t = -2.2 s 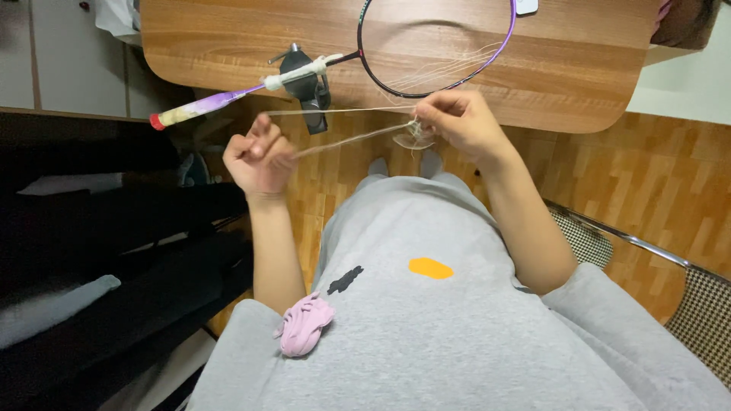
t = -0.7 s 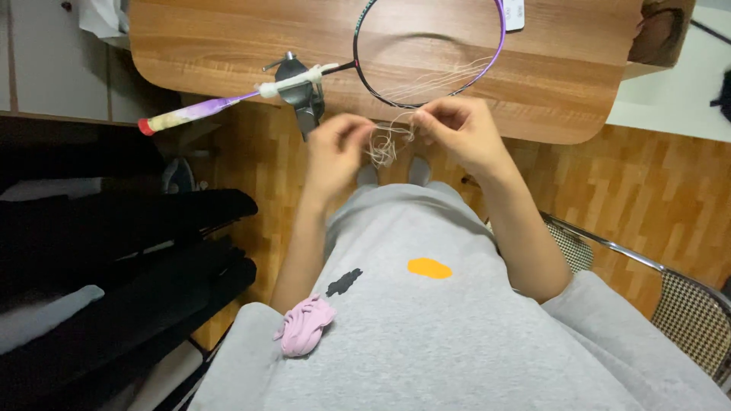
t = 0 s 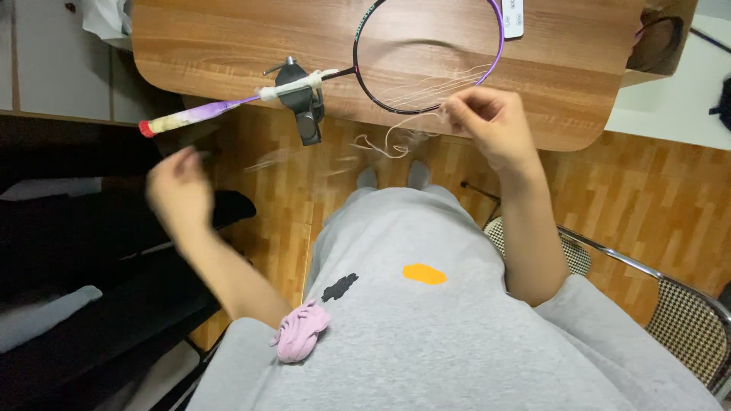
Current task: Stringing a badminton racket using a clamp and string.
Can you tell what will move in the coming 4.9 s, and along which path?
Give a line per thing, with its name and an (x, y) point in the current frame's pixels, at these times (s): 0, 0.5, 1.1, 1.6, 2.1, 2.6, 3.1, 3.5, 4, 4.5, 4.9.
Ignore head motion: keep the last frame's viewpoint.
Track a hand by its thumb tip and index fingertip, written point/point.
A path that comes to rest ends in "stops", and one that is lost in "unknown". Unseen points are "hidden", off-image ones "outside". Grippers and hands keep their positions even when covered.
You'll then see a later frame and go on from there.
white racket string: (388, 143) (402, 147) (397, 148) (395, 140) (394, 136) (406, 140) (384, 137) (380, 136) (401, 147) (386, 143) (390, 141)
left hand: (193, 158)/(187, 152) (384, 136)/(382, 114) (262, 133)/(260, 125) (377, 130)/(375, 126) (176, 167)/(173, 169) (390, 129)/(396, 126) (287, 144)/(289, 121) (136, 191)/(136, 182) (391, 134)/(394, 126) (243, 134)/(244, 133) (215, 182)/(198, 184)
right hand: (450, 104)/(445, 106) (424, 119)/(419, 122) (438, 107)/(434, 108) (411, 114)/(406, 116) (460, 84)/(455, 86) (405, 108)/(402, 111) (414, 98)/(411, 101) (440, 85)/(436, 91) (396, 116)/(392, 120) (428, 98)/(426, 99) (443, 87)/(439, 89)

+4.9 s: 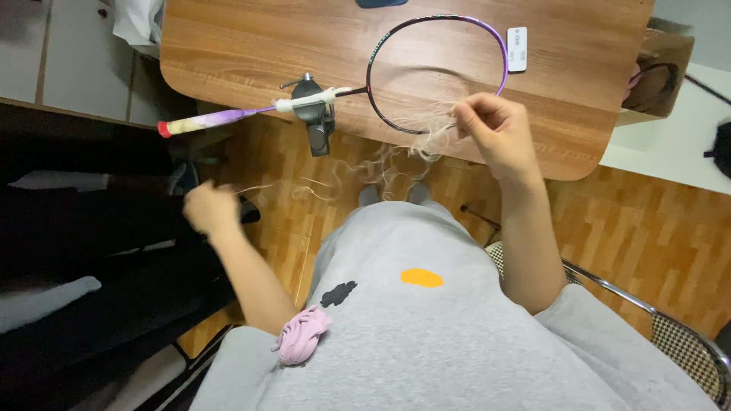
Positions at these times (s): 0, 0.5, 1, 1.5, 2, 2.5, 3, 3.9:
white racket string: (400, 158) (411, 151) (412, 149) (413, 139) (423, 151) (449, 150) (417, 161) (402, 150)
left hand: (226, 185)/(209, 186) (378, 133)/(384, 131) (191, 158)/(192, 162) (268, 172)/(259, 165) (416, 144)/(415, 140) (172, 185)/(171, 193) (417, 157)/(412, 138) (136, 221)/(134, 217)
right hand: (456, 110)/(451, 112) (425, 123)/(422, 124) (437, 119)/(434, 123) (465, 108)/(458, 114) (432, 122)/(428, 126) (477, 103)/(470, 108) (417, 121)/(412, 127) (427, 112)/(422, 117)

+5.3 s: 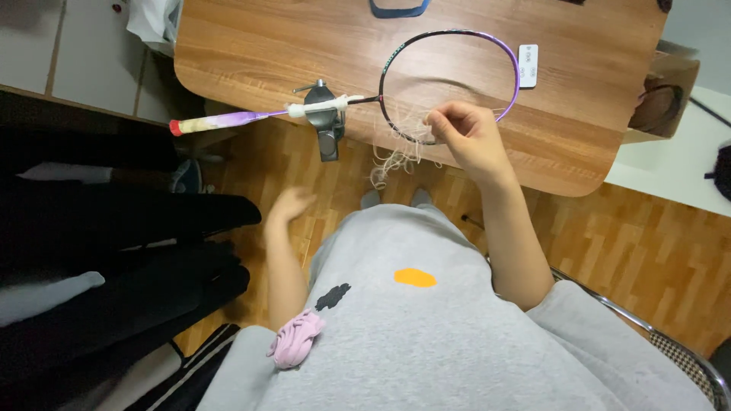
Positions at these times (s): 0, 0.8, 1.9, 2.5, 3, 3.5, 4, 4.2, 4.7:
white racket string: (404, 151) (418, 140) (409, 143) (414, 150) (415, 143) (420, 147) (418, 157) (421, 156) (407, 154)
left hand: (314, 197)/(308, 191) (243, 144)/(240, 150) (304, 144)/(304, 145) (295, 157)/(297, 154) (349, 130)/(352, 130) (208, 189)/(204, 189) (411, 147)/(403, 124) (419, 157)/(409, 131) (285, 161)/(290, 153)
right hand: (432, 116)/(427, 122) (446, 119)/(442, 124) (443, 121)/(440, 125) (442, 119)/(440, 124) (439, 120)/(436, 124) (447, 118)/(443, 123) (421, 128)/(417, 131) (420, 129)/(418, 131) (429, 124)/(426, 129)

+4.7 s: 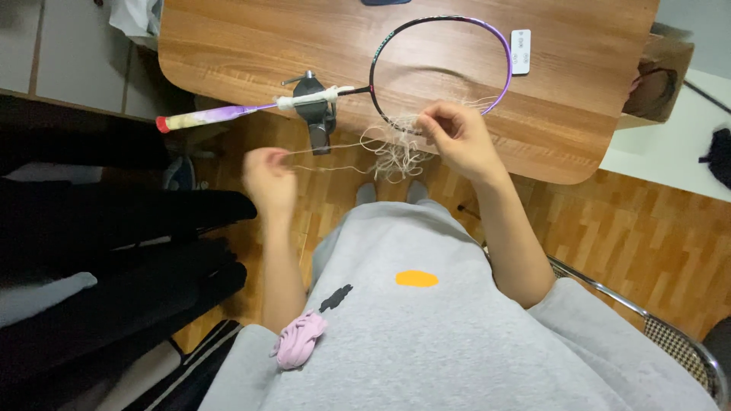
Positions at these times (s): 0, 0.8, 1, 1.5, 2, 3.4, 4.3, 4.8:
white racket string: (397, 151) (412, 153) (411, 151) (405, 158) (398, 148) (443, 149) (478, 182) (453, 173)
left hand: (274, 163)/(279, 154) (395, 139)/(394, 129) (404, 150)/(401, 143) (191, 180)/(190, 182) (297, 174)/(292, 177) (407, 187)/(405, 173) (479, 131)/(490, 125) (400, 227)/(399, 230)
right hand: (418, 120)/(415, 125) (412, 123)/(410, 129) (407, 125)/(406, 131) (444, 108)/(441, 116) (421, 124)/(417, 126) (474, 105)/(472, 109) (517, 210)/(513, 228) (498, 123)/(484, 134)

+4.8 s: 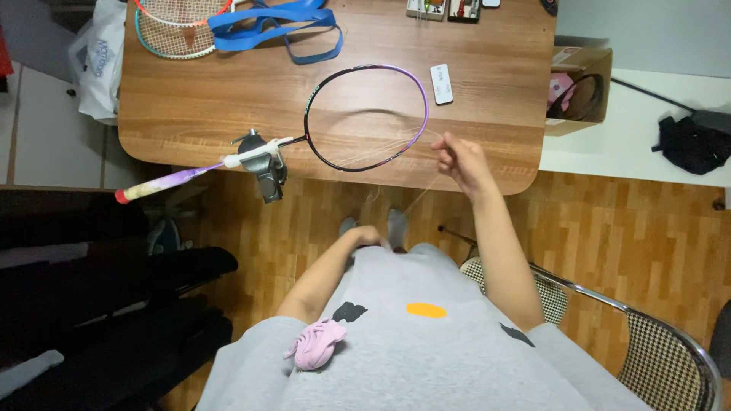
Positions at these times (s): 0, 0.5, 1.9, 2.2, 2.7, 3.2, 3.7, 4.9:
white racket string: (423, 188) (427, 197) (401, 199) (413, 195) (422, 173) (409, 201) (430, 181) (403, 192)
left hand: (386, 247)/(386, 250) (425, 165)/(438, 163) (397, 236)/(400, 244) (363, 239)/(361, 242) (419, 183)/(428, 187) (387, 220)/(384, 219) (424, 219)/(431, 221) (377, 229)/(374, 225)
right hand: (447, 137)/(438, 149) (430, 257)/(429, 258) (405, 175)/(391, 174) (425, 145)/(414, 149) (411, 220)/(407, 225) (418, 175)/(411, 178) (424, 210)/(413, 211) (416, 161)/(405, 164)

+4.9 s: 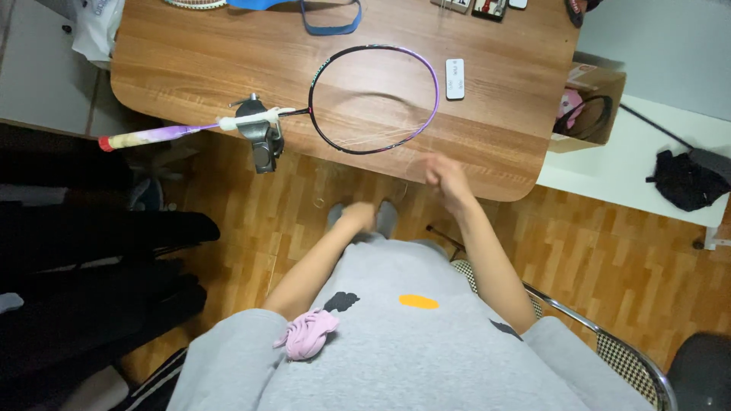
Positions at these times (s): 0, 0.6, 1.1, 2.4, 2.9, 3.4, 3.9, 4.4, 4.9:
white racket string: (405, 188) (410, 198) (424, 196) (428, 195) (428, 180) (426, 186) (432, 199) (432, 187) (423, 178)
left hand: (372, 223)/(370, 218) (403, 232)/(401, 241) (433, 182)/(442, 173) (406, 218)/(408, 216) (426, 223)/(428, 224) (426, 182)/(420, 175) (417, 254)/(412, 254) (431, 151)/(438, 151) (392, 241)/(391, 236)
right hand: (427, 158)/(414, 161) (425, 186)/(406, 175) (412, 229)/(409, 238) (438, 154)/(428, 159) (430, 207)/(417, 193) (425, 224)/(421, 231) (455, 154)/(440, 156) (440, 232)/(437, 240) (443, 149)/(428, 156)

